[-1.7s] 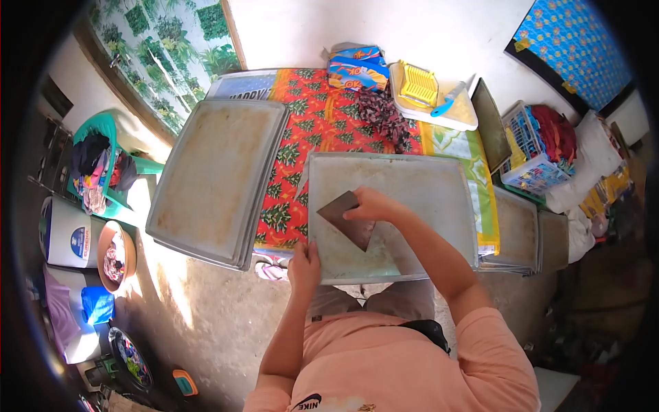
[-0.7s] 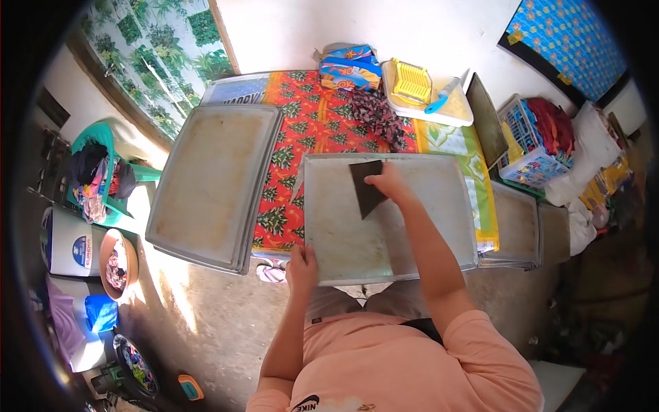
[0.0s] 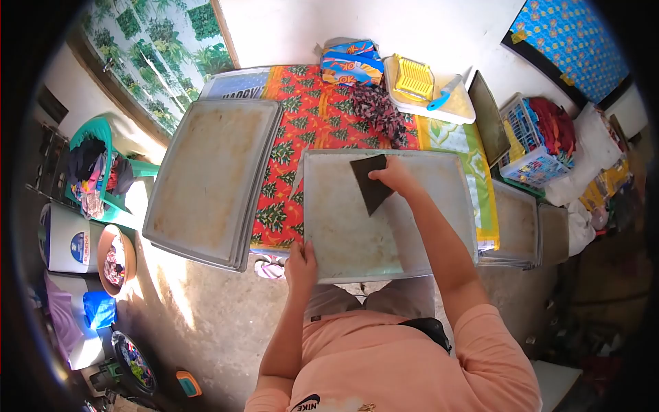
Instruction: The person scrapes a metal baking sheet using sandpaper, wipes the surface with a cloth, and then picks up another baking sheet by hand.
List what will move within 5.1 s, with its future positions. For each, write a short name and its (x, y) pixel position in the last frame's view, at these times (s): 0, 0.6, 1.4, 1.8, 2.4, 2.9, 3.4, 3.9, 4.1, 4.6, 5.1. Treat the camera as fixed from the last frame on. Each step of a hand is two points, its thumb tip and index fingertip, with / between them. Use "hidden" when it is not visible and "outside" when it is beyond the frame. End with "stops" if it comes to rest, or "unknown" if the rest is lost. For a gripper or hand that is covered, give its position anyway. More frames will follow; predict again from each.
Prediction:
dark sandpaper sheet: (372, 182) (378, 174) (373, 178) (373, 175) (360, 172) (343, 176) (343, 174) (377, 187) (379, 177) (347, 217) (426, 182)
right hand: (373, 172)/(379, 163) (374, 166)/(379, 161) (371, 171)/(377, 163) (370, 169)/(375, 161) (357, 169)/(363, 157) (338, 174)/(340, 164) (337, 175)/(343, 164) (376, 182)/(377, 174) (373, 171)/(375, 166) (345, 219)/(346, 204) (426, 176)/(429, 178)

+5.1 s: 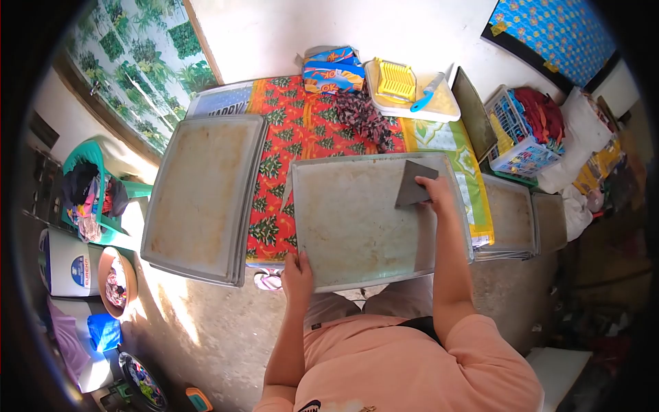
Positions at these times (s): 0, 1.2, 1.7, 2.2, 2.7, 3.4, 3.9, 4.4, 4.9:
dark sandpaper sheet: (415, 183) (383, 190) (383, 187) (376, 186) (371, 197) (372, 188) (359, 184) (356, 183) (355, 193)
right hand: (414, 177)/(418, 179) (381, 182)/(387, 175) (383, 179)/(387, 172) (375, 179)/(382, 172) (371, 195)/(373, 185) (370, 178)/(376, 167) (357, 178)/(369, 166) (354, 178)/(363, 166) (352, 189)/(359, 177)

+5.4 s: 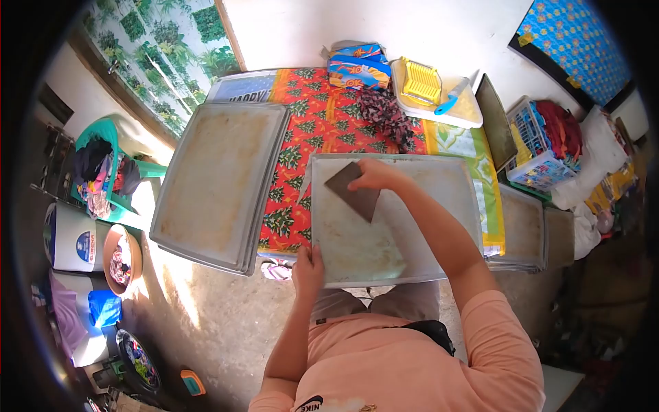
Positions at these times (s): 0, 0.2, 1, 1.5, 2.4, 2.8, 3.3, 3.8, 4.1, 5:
dark sandpaper sheet: (353, 191) (357, 170) (379, 210) (355, 222) (382, 245) (407, 238) (411, 239) (432, 262) (410, 274) (400, 275)
right hand: (353, 184)/(356, 164) (351, 165)/(357, 155) (378, 204)/(380, 195) (357, 214)/(361, 201) (386, 238)/(389, 226) (409, 233)/(412, 225) (412, 233)/(413, 226) (437, 268)/(429, 254) (414, 291)/(400, 272) (410, 285)/(395, 268)

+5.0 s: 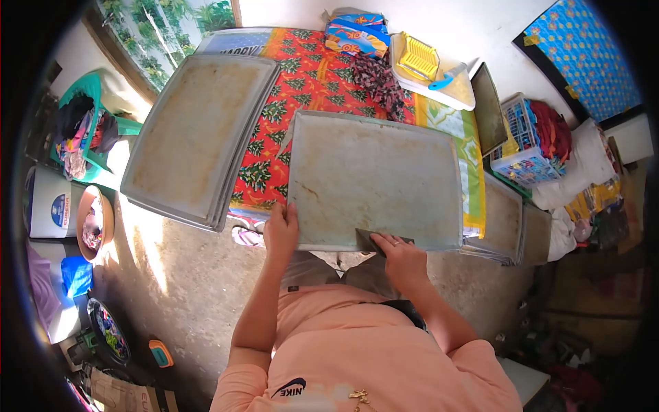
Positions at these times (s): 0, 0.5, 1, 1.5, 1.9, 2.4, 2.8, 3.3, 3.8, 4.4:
dark sandpaper sheet: (379, 242) (378, 239) (463, 210) (433, 211) (431, 211) (446, 211) (356, 209) (368, 237) (374, 238) (364, 247)
right hand: (388, 254)/(374, 235) (382, 251)/(369, 234) (466, 203)/(469, 201) (435, 203)/(439, 200) (434, 205)/(437, 202) (448, 205)/(452, 198) (357, 200)/(362, 194) (387, 251)/(373, 234) (378, 251)/(364, 235) (372, 260)/(354, 247)

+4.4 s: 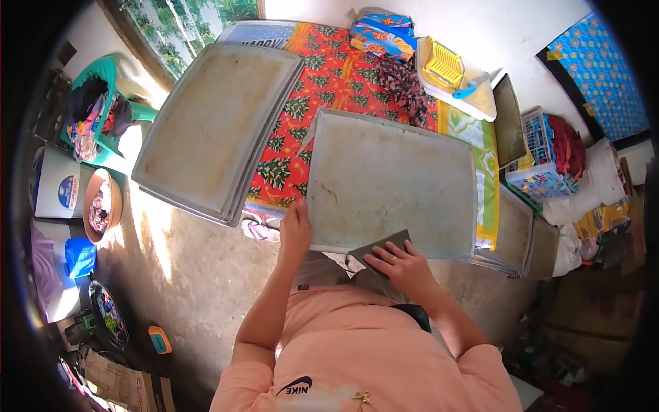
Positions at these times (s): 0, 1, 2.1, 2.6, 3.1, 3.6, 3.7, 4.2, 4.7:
dark sandpaper sheet: (380, 252) (364, 184) (393, 165) (454, 190) (432, 185) (437, 190) (413, 194) (340, 142) (347, 90)
left hand: (302, 200)/(303, 210) (302, 200)/(302, 209) (308, 200)/(302, 216) (308, 203)/(303, 215) (311, 201)/(304, 213) (308, 203)/(298, 206) (316, 203)/(304, 195) (324, 139)/(327, 141) (332, 83)/(325, 84)
right hand: (386, 265)/(370, 251) (366, 189)/(354, 173) (388, 162)/(386, 159) (445, 187)/(444, 184) (428, 181)/(430, 177) (450, 185)/(449, 180) (428, 186)/(425, 178) (382, 124)/(393, 113) (405, 88)/(407, 74)

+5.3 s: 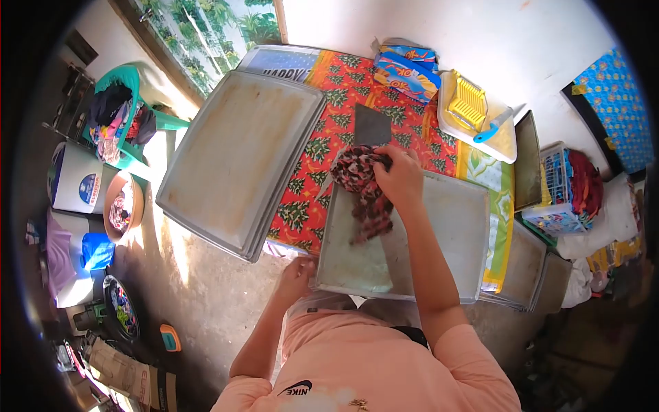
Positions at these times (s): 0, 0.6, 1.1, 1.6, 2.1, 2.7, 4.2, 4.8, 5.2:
dark floral cloth: (364, 185) (344, 250) (391, 272) (480, 287) (462, 287) (357, 210) (495, 323) (361, 252) (502, 283)
left hand: (312, 264)/(309, 264) (306, 260)/(322, 267) (320, 264)/(323, 266) (319, 263)/(323, 264) (296, 261)/(302, 257) (322, 259)/(319, 262) (298, 260)/(289, 248) (318, 262)/(317, 262) (317, 262)/(317, 260)
right hand: (376, 166)/(379, 149) (329, 268)/(326, 240) (385, 290)/(379, 278) (482, 294)/(487, 281) (471, 283)/(473, 272) (332, 198)/(331, 181) (517, 315)/(524, 308) (348, 266)/(344, 250) (501, 287)/(511, 276)

